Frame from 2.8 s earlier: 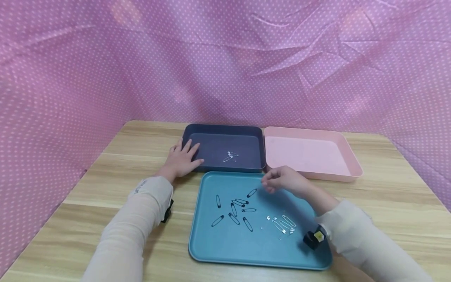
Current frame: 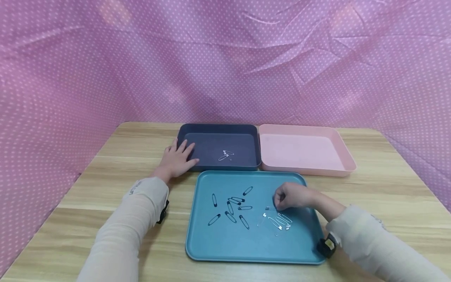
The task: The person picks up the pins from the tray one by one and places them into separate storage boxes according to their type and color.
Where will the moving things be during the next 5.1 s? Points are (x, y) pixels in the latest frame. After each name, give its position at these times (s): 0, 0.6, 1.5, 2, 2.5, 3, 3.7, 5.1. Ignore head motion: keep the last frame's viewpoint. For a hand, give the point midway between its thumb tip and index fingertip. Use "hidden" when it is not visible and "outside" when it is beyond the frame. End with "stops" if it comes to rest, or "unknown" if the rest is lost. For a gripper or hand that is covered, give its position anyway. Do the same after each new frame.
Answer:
silver safety pin: (271, 208) (264, 189) (245, 164) (237, 155) (229, 148) (226, 144) (229, 151) (230, 152)
right hand: (275, 206) (268, 190) (248, 163) (240, 155) (231, 147) (229, 144) (231, 146) (244, 152)

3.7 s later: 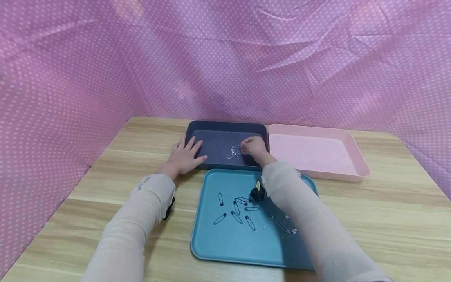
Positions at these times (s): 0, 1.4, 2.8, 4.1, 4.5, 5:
right hand: (239, 146) (253, 152) (273, 188) (288, 214) (290, 221) (290, 220)

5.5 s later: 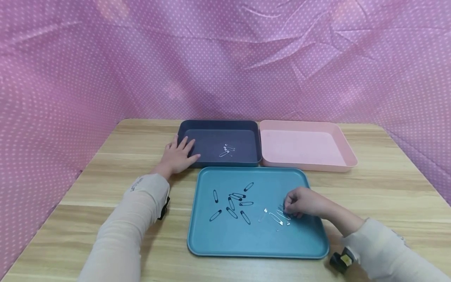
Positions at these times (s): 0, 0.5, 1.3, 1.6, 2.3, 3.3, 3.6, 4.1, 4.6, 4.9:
silver safety pin: (283, 209) (281, 198) (267, 172) (258, 163) (243, 147) (228, 143) (229, 142) (231, 145) stops
right hand: (283, 210) (279, 200) (264, 173) (257, 165) (242, 151) (228, 145) (229, 144) stops

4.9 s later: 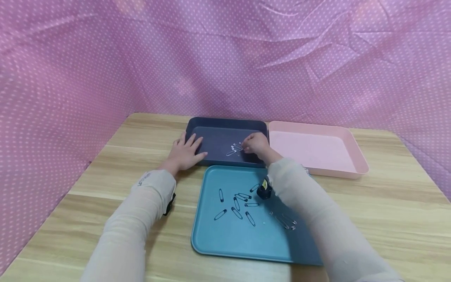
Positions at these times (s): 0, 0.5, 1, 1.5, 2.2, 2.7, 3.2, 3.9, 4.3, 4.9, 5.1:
silver safety pin: (289, 219) (289, 219) (289, 219) (289, 219) (289, 219) (289, 219) (289, 219) (292, 218) (291, 218) (291, 214) (289, 209)
right hand: (241, 145) (244, 145) (253, 150) (260, 161) (273, 180) (282, 193) (287, 206) (288, 216) (289, 217) (290, 214) (287, 209)

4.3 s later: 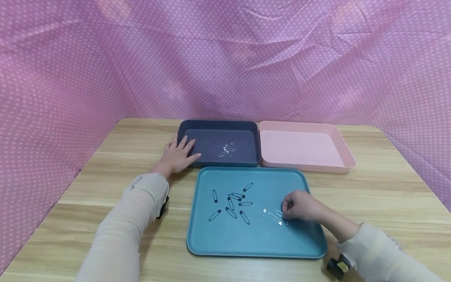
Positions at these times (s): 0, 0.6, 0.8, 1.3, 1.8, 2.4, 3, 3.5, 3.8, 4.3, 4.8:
silver safety pin: (283, 215) (282, 211) (280, 206) (272, 190) (263, 175) (248, 160) (234, 147) (226, 145) (221, 145) (218, 149) (217, 152)
right hand: (280, 214) (281, 211) (278, 206) (272, 190) (261, 175) (247, 161) (234, 150) (225, 148) (221, 148) (219, 151) (216, 150)

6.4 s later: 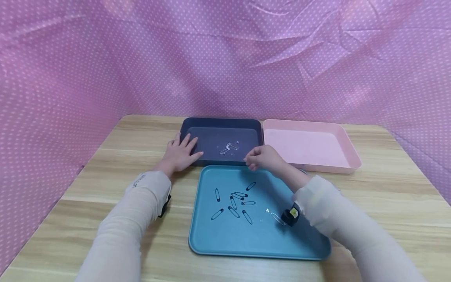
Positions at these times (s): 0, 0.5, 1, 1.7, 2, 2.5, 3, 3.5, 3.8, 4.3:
silver safety pin: (284, 221) (284, 221) (284, 221) (284, 221) (284, 221) (284, 221) (286, 222) (287, 218) (284, 208) (269, 187)
right hand: (243, 160) (254, 174) (265, 186) (279, 204) (284, 211) (285, 221) (285, 224) (288, 223) (283, 213) (271, 188)

